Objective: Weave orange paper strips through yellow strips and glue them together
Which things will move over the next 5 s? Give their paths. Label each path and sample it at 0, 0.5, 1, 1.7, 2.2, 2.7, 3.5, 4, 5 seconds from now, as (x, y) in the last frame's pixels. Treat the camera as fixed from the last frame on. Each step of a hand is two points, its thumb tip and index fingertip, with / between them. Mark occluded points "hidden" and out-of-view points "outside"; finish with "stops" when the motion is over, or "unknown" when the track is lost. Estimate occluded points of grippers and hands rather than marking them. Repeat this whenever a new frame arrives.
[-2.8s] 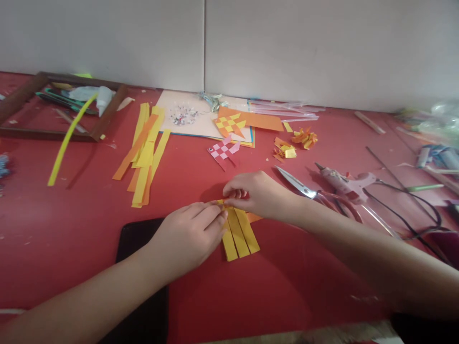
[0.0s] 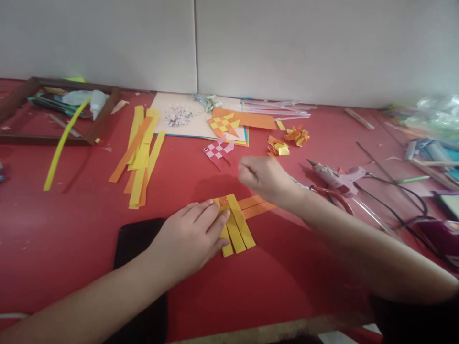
left hand: (225, 235)/(228, 213) (220, 223)/(225, 208) (218, 221)/(223, 208) (218, 220)/(224, 208) (218, 221)/(220, 215) (219, 220)/(222, 214) (219, 222)/(223, 204) (218, 222)/(222, 205) (218, 220)/(227, 200)
right hand: (242, 169)/(253, 176) (292, 144)/(282, 139) (297, 137)/(295, 143) (293, 141)/(293, 135) (238, 244)/(234, 224) (225, 194)/(221, 183) (269, 185)/(275, 197) (237, 206)/(228, 208) (236, 207)/(228, 207)

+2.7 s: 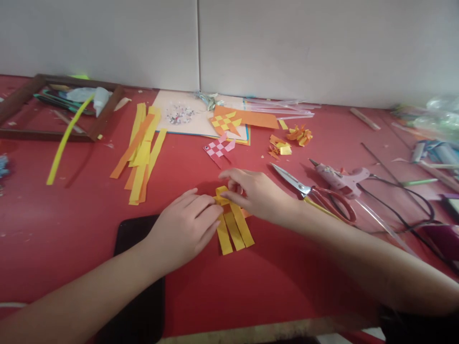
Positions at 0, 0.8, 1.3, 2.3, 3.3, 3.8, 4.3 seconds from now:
pink hot glue gun: (341, 180) (341, 180) (341, 180) (341, 180) (341, 178) (345, 174) (297, 199)
left hand: (218, 218)/(221, 213) (218, 221)/(222, 202) (217, 220)/(222, 204) (217, 218)/(227, 198) (221, 221)/(227, 201) (218, 220)/(228, 200) (218, 221)/(227, 190)
right hand: (224, 192)/(220, 181) (269, 184)/(275, 197) (236, 205)/(228, 206) (235, 205)/(227, 205) (356, 181)/(340, 161) (357, 168)/(349, 165) (286, 204)/(285, 204)

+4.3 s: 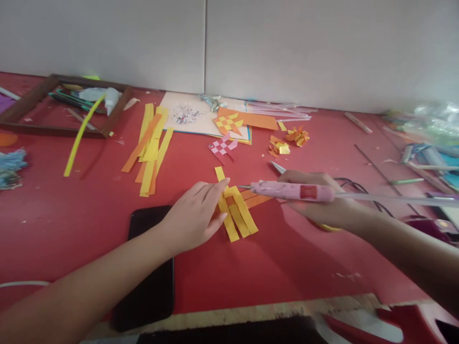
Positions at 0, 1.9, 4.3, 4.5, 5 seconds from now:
pink hot glue gun: (294, 191) (280, 190) (337, 170) stops
right hand: (285, 196)/(283, 197) (297, 198)/(299, 194) (282, 180)/(280, 181) (252, 190)/(257, 186) (254, 182)/(257, 177)

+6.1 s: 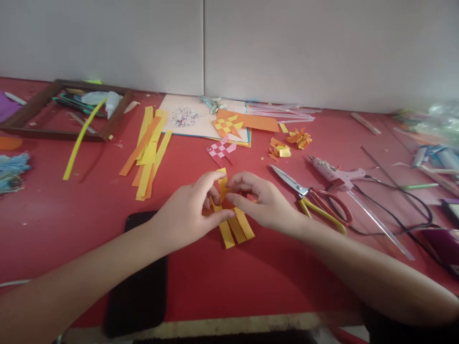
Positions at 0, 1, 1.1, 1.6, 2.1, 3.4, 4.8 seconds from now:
left hand: (232, 212)/(225, 179) (222, 198)/(219, 198) (222, 201)/(218, 201) (212, 207)/(207, 208) (204, 209)/(202, 209) (197, 212)/(201, 210) (218, 231)/(228, 217)
right hand: (229, 196)/(227, 191) (250, 198)/(241, 190) (253, 197)/(243, 193) (243, 205)/(236, 204) (241, 205)/(231, 206) (237, 205)/(227, 207) (238, 205)/(227, 208)

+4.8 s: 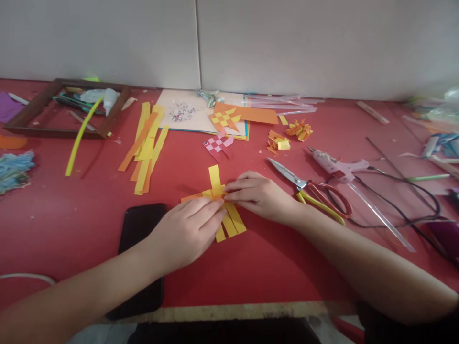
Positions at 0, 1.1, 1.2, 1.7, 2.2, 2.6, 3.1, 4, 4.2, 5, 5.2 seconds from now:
left hand: (213, 223)/(223, 210) (209, 216)/(212, 202) (204, 208)/(206, 198) (201, 202)/(205, 196) (203, 207)/(210, 207) (202, 211)/(208, 204) (198, 210)/(209, 205) (197, 216)/(210, 206) (198, 218)/(211, 205) (205, 218)/(211, 207) (213, 223)/(210, 211)
right hand: (233, 198)/(223, 201) (234, 200)/(226, 199) (233, 199)/(226, 199) (235, 200)/(224, 199) (235, 202)/(223, 201) (239, 203)/(225, 204) (240, 200)/(224, 201) (240, 200)/(223, 201) (238, 203)/(221, 195) (234, 219)/(224, 198) (238, 223)/(224, 197)

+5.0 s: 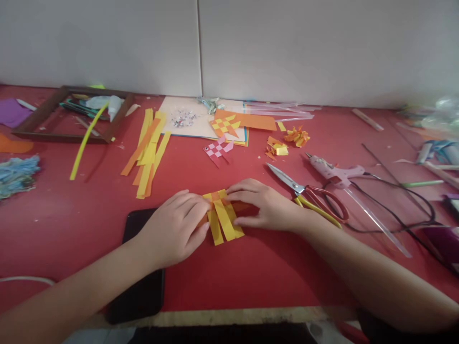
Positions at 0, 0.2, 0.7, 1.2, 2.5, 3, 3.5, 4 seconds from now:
left hand: (205, 222)/(211, 211) (213, 227)/(209, 215) (216, 234)/(211, 213) (212, 219)/(210, 210) (202, 210)/(208, 212) (217, 213)/(214, 213) (218, 217)/(220, 215) (218, 217)/(222, 212)
right hand: (233, 223)/(223, 203) (237, 227)/(223, 202) (241, 216)/(224, 214) (225, 216)/(221, 209) (230, 217)/(212, 210) (231, 222)/(222, 204) (230, 206)/(224, 197) (233, 199)/(232, 203)

